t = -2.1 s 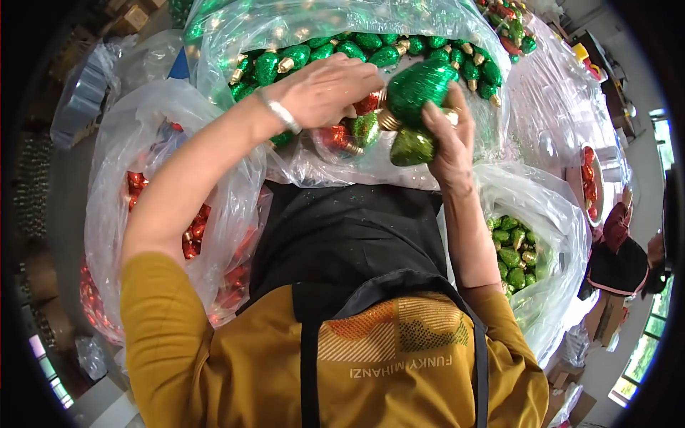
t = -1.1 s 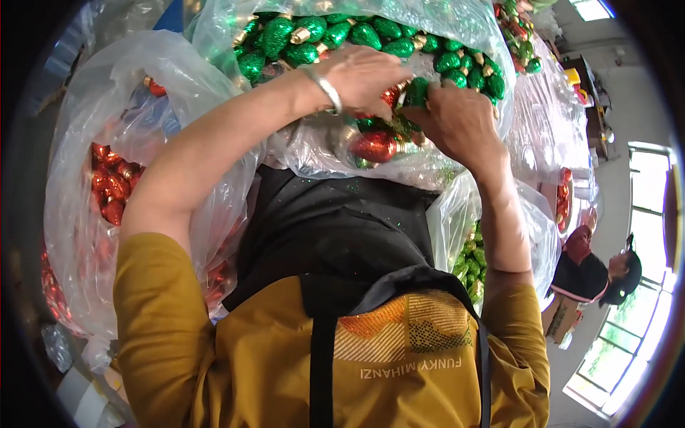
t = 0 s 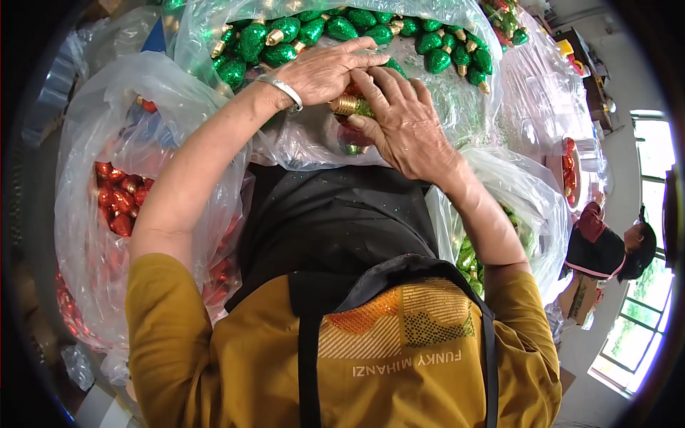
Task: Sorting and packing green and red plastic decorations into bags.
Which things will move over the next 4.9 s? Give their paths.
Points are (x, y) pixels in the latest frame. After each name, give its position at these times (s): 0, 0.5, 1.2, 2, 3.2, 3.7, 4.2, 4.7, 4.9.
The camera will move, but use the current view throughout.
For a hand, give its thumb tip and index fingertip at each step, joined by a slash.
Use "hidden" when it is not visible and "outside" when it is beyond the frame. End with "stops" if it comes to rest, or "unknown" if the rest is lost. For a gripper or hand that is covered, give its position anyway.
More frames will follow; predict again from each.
clear plastic tub of bulb ornaments: (359, 123) (373, 117) (420, 113) (518, 60) (523, 49) stops
red glitter bulb: (354, 90) (362, 76) (383, 82) hidden hidden hidden hidden hidden hidden
dark green glitter bulb: (392, 71) (399, 77) (444, 80) (540, 61) (541, 48) stops
lime green glitter bulb: (359, 107) (380, 112) (434, 110) (522, 48) (535, 46) stops
clear plastic tub: hidden hidden hidden hidden hidden (514, 55) (373, 118) (354, 117) (354, 117)
left hand: (351, 75)/(378, 57) (354, 107)/(372, 89) (367, 100)/(416, 69) (226, 89)/(228, 79) (237, 54)/(236, 53) (357, 59)/(367, 21) (367, 134)/(365, 116) (315, 124)/(317, 98) (141, 168)/(132, 158)
right hand: (351, 120)/(359, 80) (388, 131)/(398, 102) (419, 134)/(422, 120) (513, 50)/(523, 53) (542, 91)/(545, 91) (542, 96)/(546, 97) (457, 132)/(451, 103) (525, 103)/(536, 84) (528, 198)/(528, 203)

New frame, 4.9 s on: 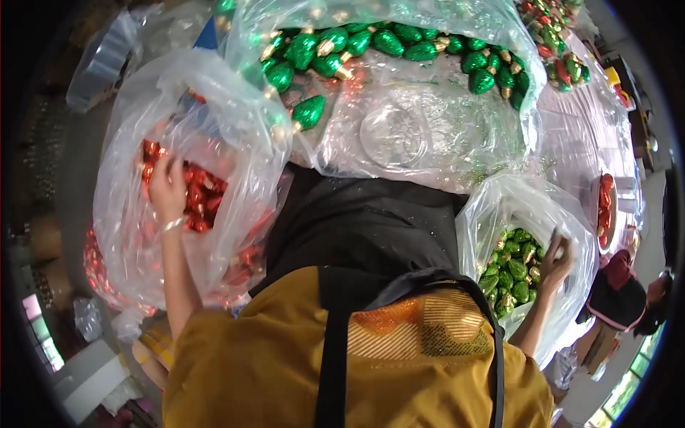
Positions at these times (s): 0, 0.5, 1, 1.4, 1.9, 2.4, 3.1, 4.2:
clear plastic tub: (393, 133) (393, 133) (393, 133) (393, 133) (393, 133) (393, 133) (393, 133) (384, 155)
red glitter bulb: hidden hidden hidden hidden (245, 118) (296, 117) (388, 123) (423, 184)
lime green glitter bulb: hidden hidden hidden hidden (494, 246) (472, 172) hidden hidden
dark green glitter bulb: (307, 112) (307, 112) (307, 112) (307, 112) (307, 112) (303, 116) (399, 80) (389, 156)
left hand: (188, 157)/(181, 148) (206, 198)/(184, 190) (216, 187)/(196, 171) (214, 194)/(211, 182) (259, 118)/(248, 108) (306, 127)/(308, 100) (417, 88)/(396, 56) (373, 147)/(380, 140)
right hand: (554, 233)/(555, 238) (497, 276)/(503, 274) (488, 271)/(495, 264) (492, 272)/(494, 271) (500, 249)/(505, 240) (451, 194)/(485, 152) (412, 137)/(417, 126) (392, 136)/(390, 133)

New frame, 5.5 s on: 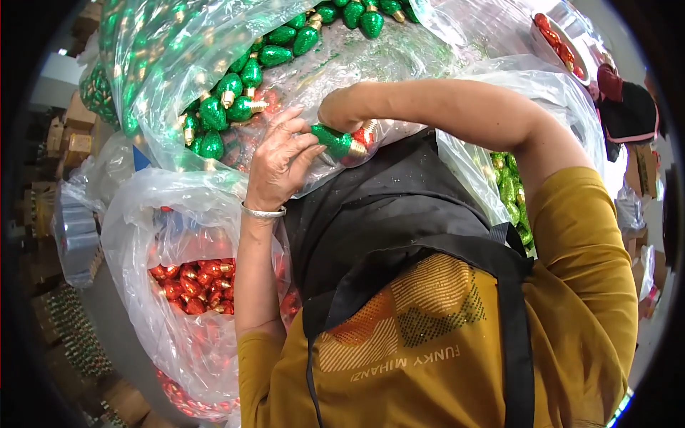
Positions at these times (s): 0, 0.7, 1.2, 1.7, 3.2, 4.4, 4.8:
clear plastic tub: (334, 134) (332, 130) (332, 134) (333, 141) (312, 127) stops
dark green glitter bulb: (334, 140) (330, 140) (331, 140) hidden (319, 142) stops
red glitter bulb: hidden hidden hidden hidden hidden (234, 279) (297, 54)
left hand: (318, 149)/(315, 141) (322, 147)/(320, 139) (317, 155)/(316, 143) (316, 145)/(316, 131) (165, 223)/(156, 221) (238, 280)/(225, 277) (316, 92)/(284, 53)
right hand: (346, 129)/(344, 125) (334, 123)/(330, 117) (323, 128)/(316, 124) (335, 142)/(326, 137) (514, 131)/(513, 122) (385, 132)/(327, 119) (376, 102)/(342, 117)

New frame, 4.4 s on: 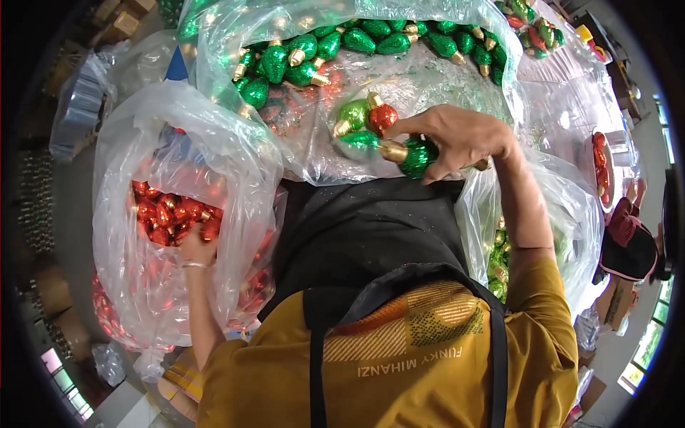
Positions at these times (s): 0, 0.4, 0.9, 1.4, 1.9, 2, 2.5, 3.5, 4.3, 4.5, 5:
clear plastic tub: (364, 131) (364, 131) (368, 173) (357, 176) (362, 141) (359, 135) (356, 132) (352, 134) (354, 113) (350, 116) (352, 128)
dark green glitter bulb: (415, 156) (420, 152) (424, 169) (412, 180) (413, 145) (414, 132) (361, 108) (353, 125) (331, 109) (327, 106) (327, 104)
red glitter bulb: (210, 228) (404, 72) (386, 173) (376, 192) (377, 158) (378, 158) hidden hidden (353, 111) (357, 121) (365, 147)
lime green glitter bulb: hidden hidden hidden hidden hidden hidden hidden (423, 122) (372, 87) (377, 113) (375, 124)
left hand: (213, 231)/(202, 222) (401, 111)/(392, 56) (372, 185)/(374, 155) (364, 212)/(371, 177) (350, 161)/(370, 147) (355, 157)/(366, 149) (364, 172)/(360, 167) (369, 169)/(367, 168) (366, 160)/(367, 155) (363, 162)/(361, 154) (362, 159)/(355, 147)
right hand: (430, 175)/(385, 134) (435, 142)/(398, 138) (431, 156)/(413, 139) (427, 181)/(424, 161) (423, 153)/(417, 115) (421, 156)/(413, 111) (370, 130)/(363, 91) (352, 115)/(365, 105) (309, 55)/(321, 46) (322, 74)/(315, 54) (348, 98)/(351, 87)

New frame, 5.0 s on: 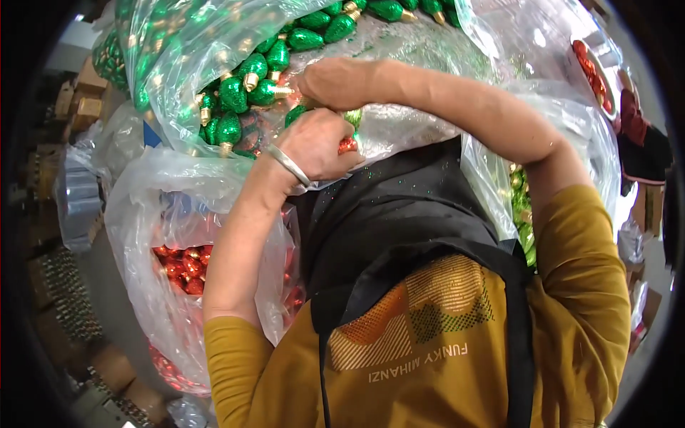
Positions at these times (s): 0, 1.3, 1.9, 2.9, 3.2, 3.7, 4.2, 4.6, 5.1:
clear plastic tub: (330, 128) (340, 129) (342, 134) (338, 151) (337, 153) (348, 145) (341, 136) (338, 130) (337, 136)
dark green glitter bulb: (296, 116) hidden (321, 116) (316, 150) (316, 150) (316, 150) (327, 135) (324, 115) (316, 120)
red glitter bulb: (346, 144) (347, 138) (344, 139) (342, 161) (345, 159) (359, 151) (356, 139) (352, 133) (334, 148)
lime green glitter bulb: (351, 116) (355, 109) hidden hidden (329, 117) (338, 110) (331, 104) stops
left hand: (350, 155)/(340, 146) (357, 133)/(335, 92) (322, 112)/(326, 75) (284, 114)/(277, 85) (291, 106)/(279, 87) (307, 88)/(291, 90) (300, 100)/(313, 102) (280, 92)/(295, 97) (303, 119)/(300, 112)
right hand: (315, 102)/(314, 89) (346, 91)/(338, 86) (353, 122)/(354, 108) (353, 158)/(354, 137) (365, 160)/(364, 137) (365, 143)/(366, 125) (365, 128)/(354, 110) (363, 126)/(344, 99) (347, 150)/(334, 115)

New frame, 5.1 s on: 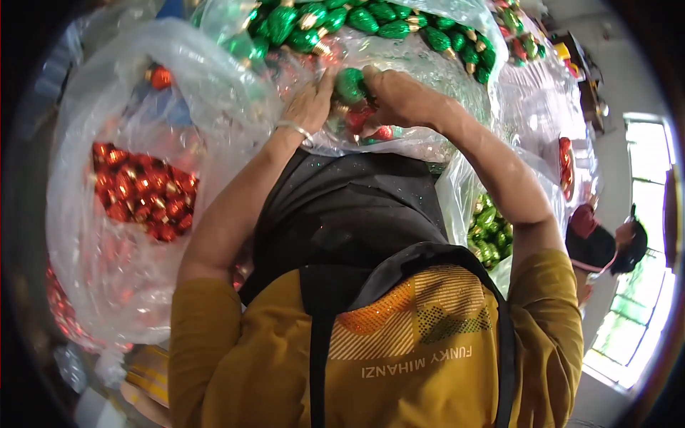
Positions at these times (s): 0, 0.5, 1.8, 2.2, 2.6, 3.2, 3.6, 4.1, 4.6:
clear plastic tub: (355, 110) (383, 110) (406, 112) (395, 112) (389, 102) stops
dark green glitter bulb: (350, 86) (366, 83) (366, 97) stops
red glitter bulb: (360, 116) (383, 131) (397, 118) stops
lime green glitter bulb: (378, 80) (383, 80) (391, 86) stops
lime green glitter bulb: hidden hidden hidden hidden (527, 163) (498, 132) (468, 106) (449, 105) (443, 76)
dark green glitter bulb: hidden hidden hidden hidden (449, 41) (428, 44) (475, 54) (438, 54) (423, 68)
red glitter bulb: hidden hidden hidden hidden hidden hidden (199, 91) (394, 62) (394, 64)
left hand: (330, 81)/(325, 75) (390, 119)/(379, 113) (380, 129)/(396, 99) (361, 132)/(384, 100) (153, 207)/(144, 204) (191, 226)/(187, 221) (213, 114)/(196, 68) (404, 81)/(397, 64) (373, 73)/(372, 56)
right hand: (368, 124)/(373, 89) (386, 111)/(389, 103) (495, 146)/(503, 134) (479, 225)/(487, 218) (531, 160)/(520, 148) (423, 47)/(426, 40) (476, 69)/(460, 51) (441, 72)/(434, 53) (419, 84)/(437, 60)

